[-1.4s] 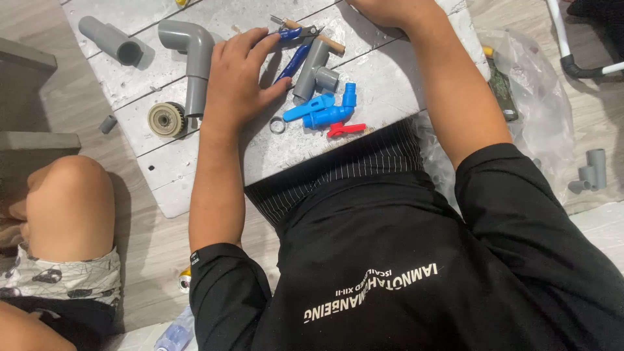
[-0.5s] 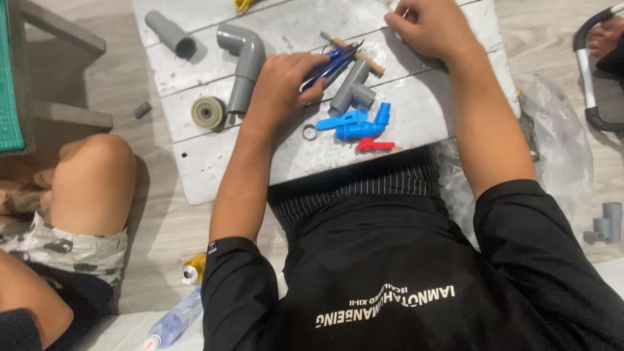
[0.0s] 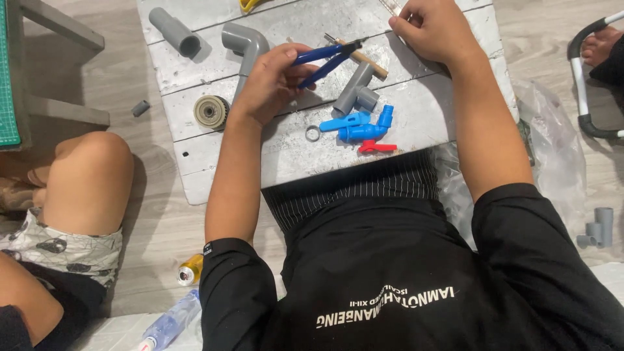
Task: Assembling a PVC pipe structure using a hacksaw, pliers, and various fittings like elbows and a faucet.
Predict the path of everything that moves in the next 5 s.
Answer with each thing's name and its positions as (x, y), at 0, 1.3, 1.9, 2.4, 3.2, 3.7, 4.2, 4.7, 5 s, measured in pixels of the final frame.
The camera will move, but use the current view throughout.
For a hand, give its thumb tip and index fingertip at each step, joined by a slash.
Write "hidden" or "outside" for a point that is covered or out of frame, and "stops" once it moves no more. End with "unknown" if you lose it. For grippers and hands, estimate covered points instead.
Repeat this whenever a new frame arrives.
blue-handled cutting pliers: (334, 55) (243, 46) (233, 44) (246, 45) (261, 53) (266, 56) (278, 57) (273, 55) (286, 61)
hacksaw blade with black taped handle: (391, 8) (440, 43) (440, 38) (436, 35) (440, 36) (456, 35) (472, 42) (478, 49) (480, 46)
left hand: (294, 54)/(311, 51) (270, 66)/(265, 45) (259, 56)/(254, 45) (270, 57)/(268, 51) (284, 68)/(281, 58) (286, 66)/(284, 62) (293, 75)/(296, 67) (290, 72)/(291, 64) (299, 81)/(304, 72)
right hand: (395, 24)/(403, 26) (460, 80)/(470, 75) (457, 77)/(487, 47) (453, 75)/(470, 57) (456, 80)/(482, 48) (454, 77)/(477, 51) (471, 91)/(498, 62) (472, 104)/(503, 75) (472, 101)/(500, 75)

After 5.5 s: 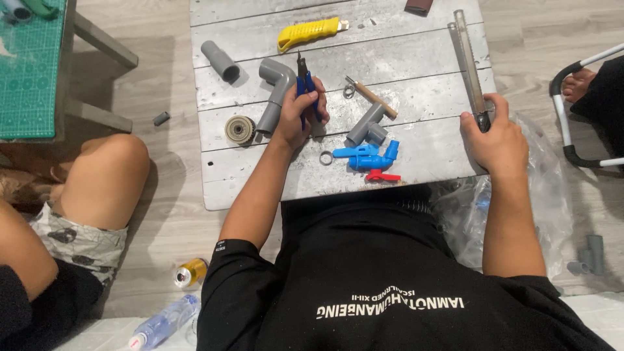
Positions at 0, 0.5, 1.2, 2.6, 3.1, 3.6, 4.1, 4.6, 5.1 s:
blue-handled cutting pliers: (304, 79) (305, 85) (301, 85) (318, 55) (324, 61) (325, 61) (326, 64) (323, 66) (316, 59)
hacksaw blade with black taped handle: (472, 73) (470, 72) (474, 87) (362, 41) (365, 48) (358, 44) (347, 48) (346, 46) (336, 37)
left hand: (314, 94)/(322, 88) (312, 100)/(322, 91) (318, 97)/(317, 94) (336, 58)/(332, 54) (330, 60)/(313, 38) (331, 65)/(315, 40) (333, 71)/(325, 52) (331, 66)/(319, 74) (325, 61)/(318, 76)
right hand: (467, 116)/(488, 99) (465, 119)/(484, 99) (479, 135)/(496, 134) (377, 53)/(384, 65) (375, 55)/(378, 57) (391, 48)/(385, 69) (388, 50)/(389, 75) (382, 51)/(385, 80) (369, 64)/(375, 52)

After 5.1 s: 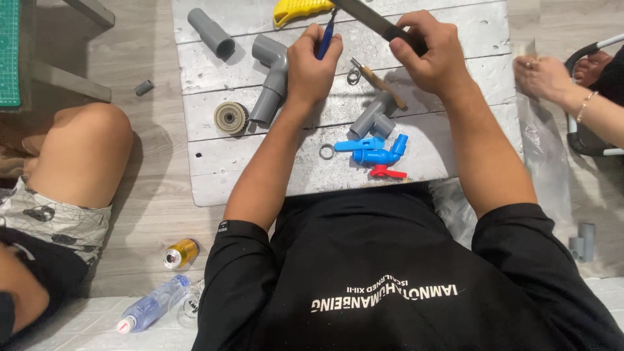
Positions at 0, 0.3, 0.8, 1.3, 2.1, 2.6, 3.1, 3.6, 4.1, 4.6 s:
blue-handled cutting pliers: (328, 34) (314, 29) (318, 29) (335, 47) (332, 39) (331, 37) (333, 43) (334, 46) (332, 44) (321, 41)
hacksaw blade with black taped handle: (367, 17) (347, 20) (346, 76) stops
wooden-handled carving knife: (377, 83) (377, 83) (377, 83) (371, 69) (402, 22) (380, 40) (387, 39) (384, 42) (384, 42) (345, 54)
left hand: (338, 38)/(328, 55) (325, 32)/(329, 38) (332, 33)/(329, 53) (344, 48)/(337, 47) (343, 48)/(343, 28) (341, 53)/(349, 34) (345, 57)/(349, 50) (341, 55)/(335, 62) (340, 51)/(327, 61) (332, 46)/(325, 57)
right hand: (389, 43)/(395, 28) (395, 44)/(406, 44) (360, 91)/(369, 78) (373, 80)/(367, 60) (399, 29)/(393, 10) (385, 50)/(372, 37) (378, 51)/(378, 33) (375, 53)/(376, 32) (376, 53)/(376, 30) (387, 63)/(387, 23)

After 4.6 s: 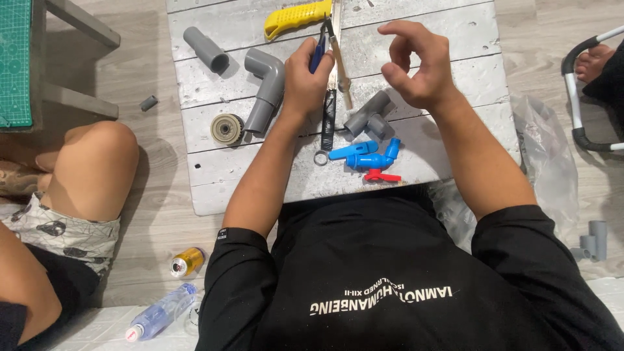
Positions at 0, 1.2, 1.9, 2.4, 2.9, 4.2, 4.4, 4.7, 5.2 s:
blue-handled cutting pliers: (319, 51) (318, 51) (340, 58) (342, 61) (343, 61) (346, 68) (352, 69) stops
wooden-handled carving knife: (339, 62) (358, 29) (423, 8) (405, 30) (394, 43) (396, 53) (393, 53) (398, 40) (401, 41)
left hand: (329, 55)/(323, 66) (329, 56)/(324, 68) (343, 69)/(334, 70) (347, 72)/(334, 72) (347, 71)/(334, 72) (352, 79)/(343, 71) (354, 85)/(347, 61) (355, 88)/(354, 62) (355, 87)/(354, 61)
right hand: (383, 70)/(380, 31) (380, 46)/(381, 44) (413, 13)/(420, 8) (408, 21)/(408, 11) (387, 40)/(394, 20) (389, 28)/(385, 55) (390, 29)/(396, 57) (415, 1)/(398, 46) outside/(400, 44)

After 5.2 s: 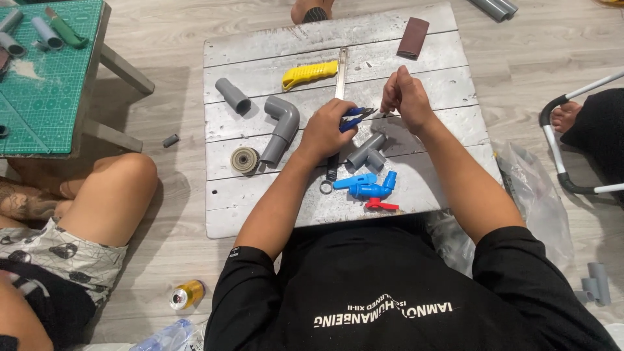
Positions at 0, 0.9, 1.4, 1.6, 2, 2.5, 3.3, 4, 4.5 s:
left hand: (356, 130)/(356, 109) (349, 125)/(347, 113) (351, 123)/(345, 119) (356, 132)/(353, 114) (362, 124)/(357, 108) (358, 125)/(358, 117) (379, 304)/(389, 306) (361, 265)/(368, 262) (361, 262)/(368, 257)
right hand: (406, 66)/(392, 98) (407, 73)/(399, 94) (394, 76)/(395, 95) (391, 77)/(394, 97) (391, 78)/(394, 98) (388, 80)/(392, 99) (386, 76)/(390, 94) (382, 79)/(387, 95) (379, 80)/(384, 95)

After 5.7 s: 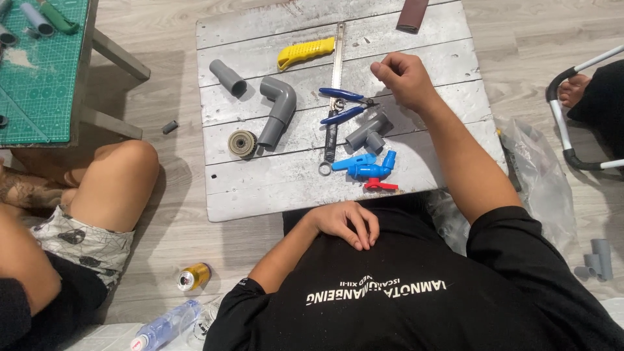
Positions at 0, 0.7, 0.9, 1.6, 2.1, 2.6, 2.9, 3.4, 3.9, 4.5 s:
left hand: (358, 250)/(365, 244) (359, 252)/(367, 247) (358, 253)/(365, 249) (358, 250)/(367, 245) (360, 249)/(370, 245) (362, 248)/(371, 243) (364, 246)/(371, 246) (307, 38)/(324, 13) (311, 21)/outside (327, 101)/(329, 87)
right hand: (372, 68)/(380, 80) (373, 71)/(382, 81) (379, 71)/(386, 80) (420, 37)/(412, 60) (419, 40)/(421, 63) (413, 39)/(409, 64) (410, 36)/(404, 71) (406, 43)/(401, 75) (387, 51)/(389, 72) (417, 46)/(397, 61)

